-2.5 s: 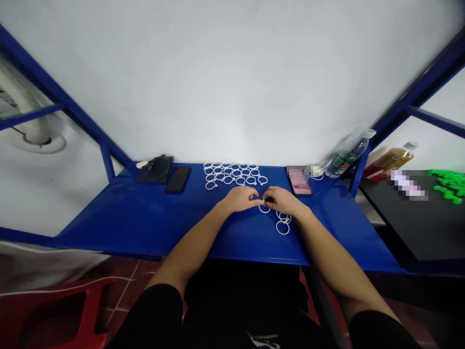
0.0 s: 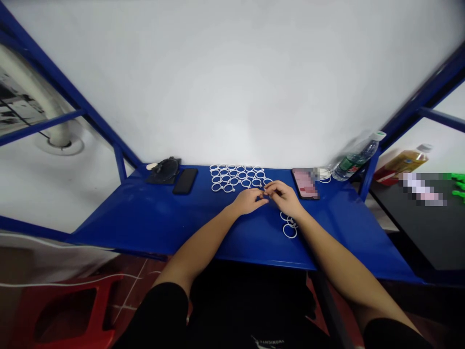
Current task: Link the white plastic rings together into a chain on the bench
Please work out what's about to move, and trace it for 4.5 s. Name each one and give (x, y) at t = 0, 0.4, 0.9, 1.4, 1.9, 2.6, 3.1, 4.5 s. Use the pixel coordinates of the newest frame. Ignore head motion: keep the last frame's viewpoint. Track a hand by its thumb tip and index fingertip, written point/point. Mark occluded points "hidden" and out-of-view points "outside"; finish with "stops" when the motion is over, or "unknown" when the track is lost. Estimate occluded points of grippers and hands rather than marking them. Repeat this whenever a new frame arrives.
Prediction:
white plastic ring: (266, 193) (269, 185) (263, 192) (263, 195) (239, 191) (238, 188) stops
white plastic ring: hidden (279, 197) (280, 198) (280, 198) (280, 198) (272, 198) (270, 204) (259, 199)
left hand: (267, 200)/(265, 200) (265, 191)/(266, 192) (263, 189)/(262, 187) (259, 194)/(263, 193) (240, 196)/(243, 194) (264, 202)/(270, 195) (267, 207)/(272, 206) (257, 199)/(263, 200)
right hand: (270, 191)/(267, 194) (272, 186)/(274, 185) (264, 195)/(264, 186) (263, 199)/(264, 201) (279, 194)/(277, 187) (275, 194)/(275, 196) (272, 197)/(271, 199) (282, 199)/(280, 190)

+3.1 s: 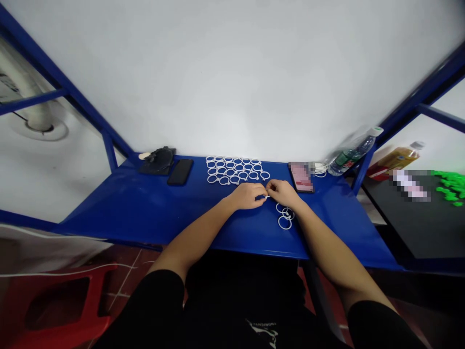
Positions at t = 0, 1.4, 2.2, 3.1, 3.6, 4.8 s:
white plastic ring: (266, 196) (255, 191) (252, 186) hidden hidden hidden
white plastic ring: (281, 207) (281, 207) (275, 194) (266, 191) (262, 193) (261, 193)
left hand: (263, 199)/(268, 198) (253, 191)/(260, 193) (254, 188)/(256, 185) (264, 194)/(268, 193) (256, 193)/(260, 192) (258, 192)/(262, 193)
right hand: (268, 190)/(267, 191) (278, 191)/(276, 182) (277, 190)/(277, 192) (269, 187)/(267, 185) (263, 189)/(263, 194) (260, 196)/(266, 197)

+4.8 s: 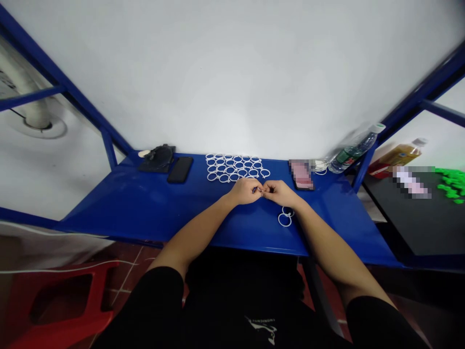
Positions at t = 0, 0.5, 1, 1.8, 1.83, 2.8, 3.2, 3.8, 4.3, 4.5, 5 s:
white plastic ring: (288, 210) (288, 210) (288, 210) (288, 210) (288, 211) (265, 187) (267, 186) (269, 185) (272, 181) stops
white plastic ring: (284, 219) (284, 219) (284, 219) (284, 219) (285, 220) (271, 198) (271, 198) (271, 198) (270, 199) (270, 196) (264, 182)
left hand: (258, 190)/(262, 191) (257, 190)/(263, 193) (265, 192)/(267, 191) (280, 222)/(288, 212) (281, 224)/(289, 213) (266, 192)/(261, 193) (263, 192)/(264, 195) (264, 191)/(267, 193) (269, 204)/(269, 204) (268, 200)/(268, 202) (263, 187)/(263, 189)
right hand: (260, 194)/(266, 195) (261, 196)/(269, 196) (266, 189)/(262, 179) (272, 177)/(272, 174) (271, 177)/(272, 174) (266, 185)/(262, 184) (270, 189)/(267, 190) (274, 185)/(270, 187) (277, 184)/(270, 181) (277, 184)/(270, 181) (268, 180)/(263, 177)

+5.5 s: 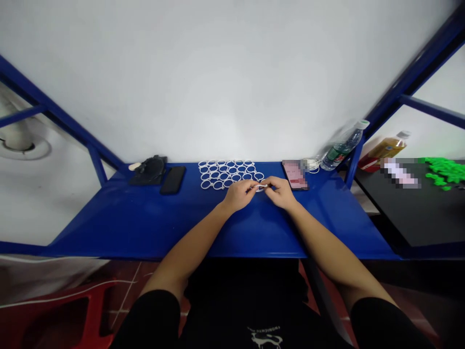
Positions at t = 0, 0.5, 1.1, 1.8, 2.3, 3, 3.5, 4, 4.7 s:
white plastic ring: (266, 185) (266, 186) (265, 184) (264, 184) (264, 184) (264, 184) (266, 184) (253, 190) (267, 187)
white plastic ring: (260, 187) (221, 199) (206, 193) stops
left hand: (257, 188)/(259, 186) (215, 201)/(221, 202) (210, 195)/(206, 193) (212, 172)/(208, 163) (212, 174)/(210, 167) (211, 165)/(210, 161) (254, 200)/(254, 197) (251, 193)/(252, 192) (253, 196)/(254, 195)
right hand: (266, 188)/(260, 188) (263, 183)/(260, 175) (267, 180)/(265, 173) (257, 188)/(260, 171) (256, 192)/(256, 175) (267, 179)/(263, 174) (268, 190)/(262, 188) (254, 192)/(251, 192) (267, 188)/(263, 189)

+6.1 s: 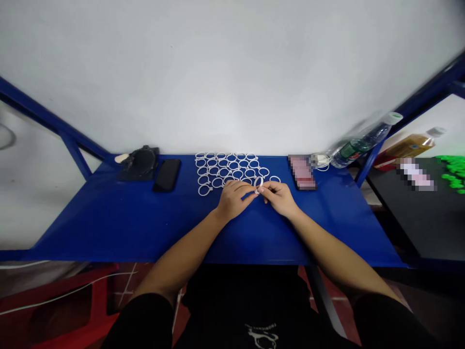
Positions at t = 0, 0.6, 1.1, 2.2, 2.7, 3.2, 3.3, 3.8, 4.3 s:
white plastic ring: (259, 184) (257, 194) hidden (265, 185) (257, 189) (246, 183) stops
white plastic ring: (254, 164) (254, 164) (254, 164) (254, 164) (254, 164) (254, 164) (254, 165) (255, 169) (250, 186)
right hand: (258, 189)/(258, 192) (258, 192)/(255, 194) (263, 189)/(258, 188) (265, 185)/(258, 182) (260, 191)/(253, 191) (264, 169)/(260, 167) (262, 166)/(256, 163) (256, 173)/(256, 171) (252, 194)/(250, 186)

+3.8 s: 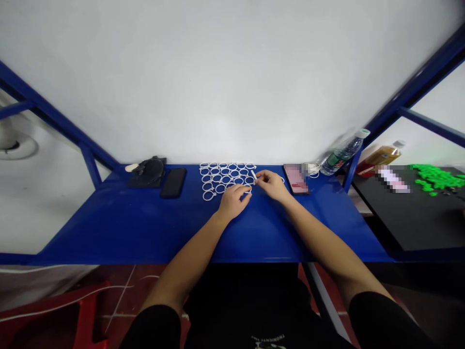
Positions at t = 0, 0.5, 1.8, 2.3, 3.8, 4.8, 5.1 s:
white plastic ring: (247, 189) (247, 189) (247, 189) (250, 189) (255, 194) hidden hidden
white plastic ring: (271, 176) (271, 176) (271, 176) (271, 176) (271, 176) (269, 174) (263, 166)
white plastic ring: (254, 175) (250, 188) hidden (275, 184) (275, 184) (267, 180) hidden
left hand: (250, 193)/(252, 190) (250, 192)/(250, 190) (247, 195)/(248, 190) (250, 192)/(250, 193) (253, 195)/(256, 195) (256, 202)/(259, 202) (256, 202)/(259, 201)
right hand: (255, 179)/(255, 177) (252, 196)/(250, 190) (265, 190)/(267, 190) (257, 193)/(254, 191) (259, 194)/(253, 194) (264, 183)/(264, 175) (260, 174)/(258, 165)

